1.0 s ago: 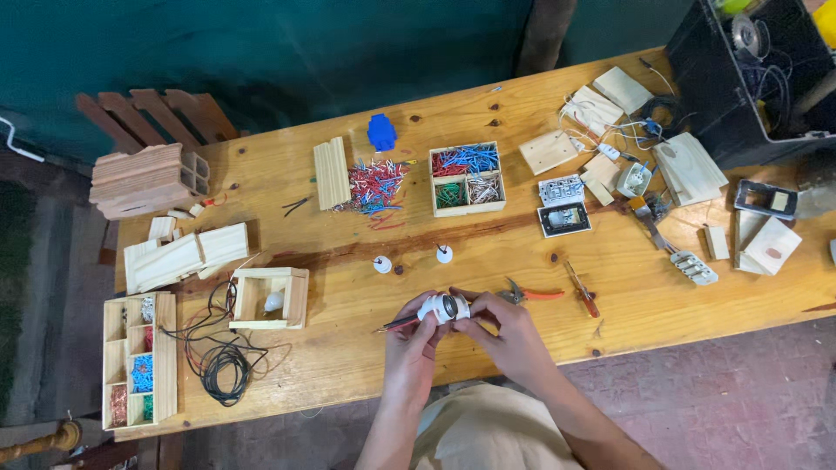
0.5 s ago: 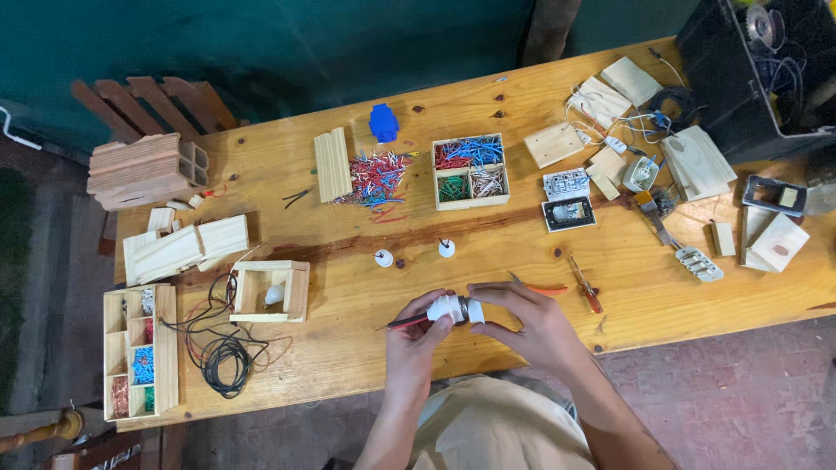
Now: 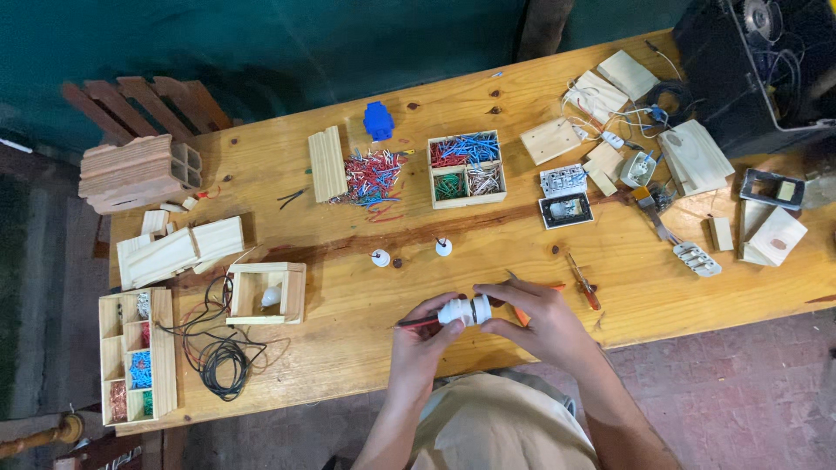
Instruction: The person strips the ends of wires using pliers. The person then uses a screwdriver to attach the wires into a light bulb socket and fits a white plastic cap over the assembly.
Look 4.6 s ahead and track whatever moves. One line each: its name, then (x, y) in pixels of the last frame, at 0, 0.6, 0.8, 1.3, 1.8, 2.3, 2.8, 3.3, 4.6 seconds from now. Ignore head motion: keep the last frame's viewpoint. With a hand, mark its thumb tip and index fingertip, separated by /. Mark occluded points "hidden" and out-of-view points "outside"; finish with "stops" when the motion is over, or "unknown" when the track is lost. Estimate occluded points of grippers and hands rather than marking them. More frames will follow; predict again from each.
white bulb socket with red and black wires: (456, 312) (456, 308) (452, 308) (456, 310) (453, 314) (451, 316) (458, 322) (446, 320) (427, 346)
white plastic socket cap: (482, 308) (481, 304) (477, 305) (479, 306) (476, 311) (473, 314) (480, 321) (469, 317) (428, 342)
left hand: (462, 321)/(456, 296) (463, 318)/(456, 293) (458, 317)/(452, 292) (462, 321)/(456, 295) (462, 329)/(454, 299) (460, 330)/(450, 299) (468, 336)/(460, 307) (458, 330)/(453, 308) (435, 350)/(418, 328)
right hand: (481, 328)/(477, 291) (487, 309)/(479, 291) (480, 328)/(472, 289) (482, 312)/(477, 274) (490, 320)/(471, 281) (487, 323)/(476, 308) (486, 334)/(472, 297) (469, 335)/(468, 308) (426, 359)/(411, 327)

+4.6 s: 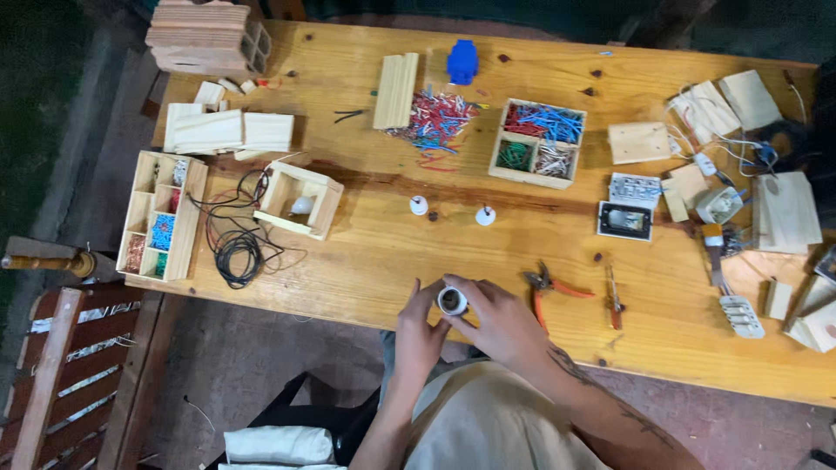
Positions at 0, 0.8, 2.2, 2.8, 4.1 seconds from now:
white bulb socket with red and black wires: (449, 304) (237, 247) (374, 261) stops
white plastic socket cap: (452, 300) (240, 244) (380, 258) stops
white light bulb: (302, 205) (312, 211) (389, 244) (381, 244) (390, 249)
left hand: (454, 310)/(444, 284) (256, 253)/(237, 229) (388, 271)/(379, 248) stops
right hand: (446, 316)/(444, 280) (322, 217)/(319, 212) (375, 256)/(407, 242) (381, 261)/(405, 248) (385, 270)/(403, 247)

